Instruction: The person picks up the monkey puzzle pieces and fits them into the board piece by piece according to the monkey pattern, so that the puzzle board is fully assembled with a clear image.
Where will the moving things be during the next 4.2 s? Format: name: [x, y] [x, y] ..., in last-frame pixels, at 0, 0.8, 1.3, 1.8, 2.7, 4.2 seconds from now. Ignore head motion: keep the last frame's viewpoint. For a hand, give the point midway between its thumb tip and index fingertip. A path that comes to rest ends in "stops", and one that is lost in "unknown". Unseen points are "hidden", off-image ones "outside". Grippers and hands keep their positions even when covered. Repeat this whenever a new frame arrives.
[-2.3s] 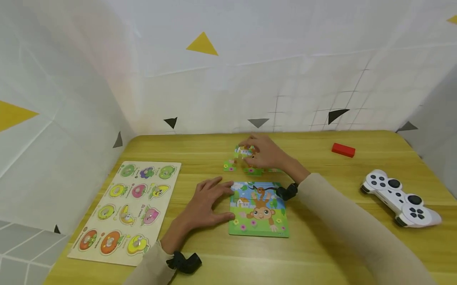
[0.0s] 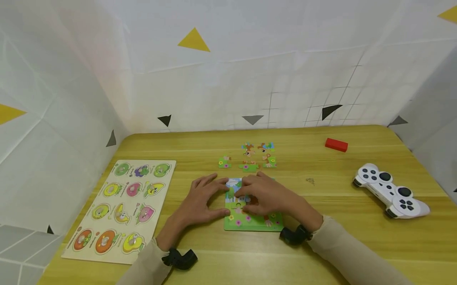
right hand: [243, 205] [241, 207] [242, 206] [241, 205] [241, 205] [256, 152]

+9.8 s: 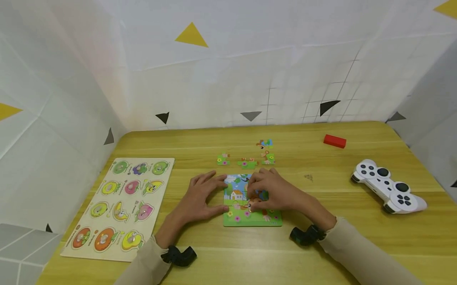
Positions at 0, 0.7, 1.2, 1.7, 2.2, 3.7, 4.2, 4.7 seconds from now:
right hand: [255, 206] [253, 203] [252, 203] [251, 202] [250, 201] [253, 191] [274, 162] [280, 148]

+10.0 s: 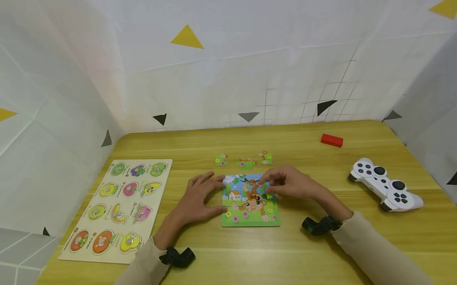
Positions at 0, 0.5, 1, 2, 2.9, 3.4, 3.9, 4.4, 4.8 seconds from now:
puzzle piece with monkey eye, tree and blue sky: [260, 190] [262, 196] [262, 198] stops
right hand: [268, 189] [268, 195] [264, 198] [263, 200] [262, 200] [261, 187] [249, 167] [235, 161] [231, 159]

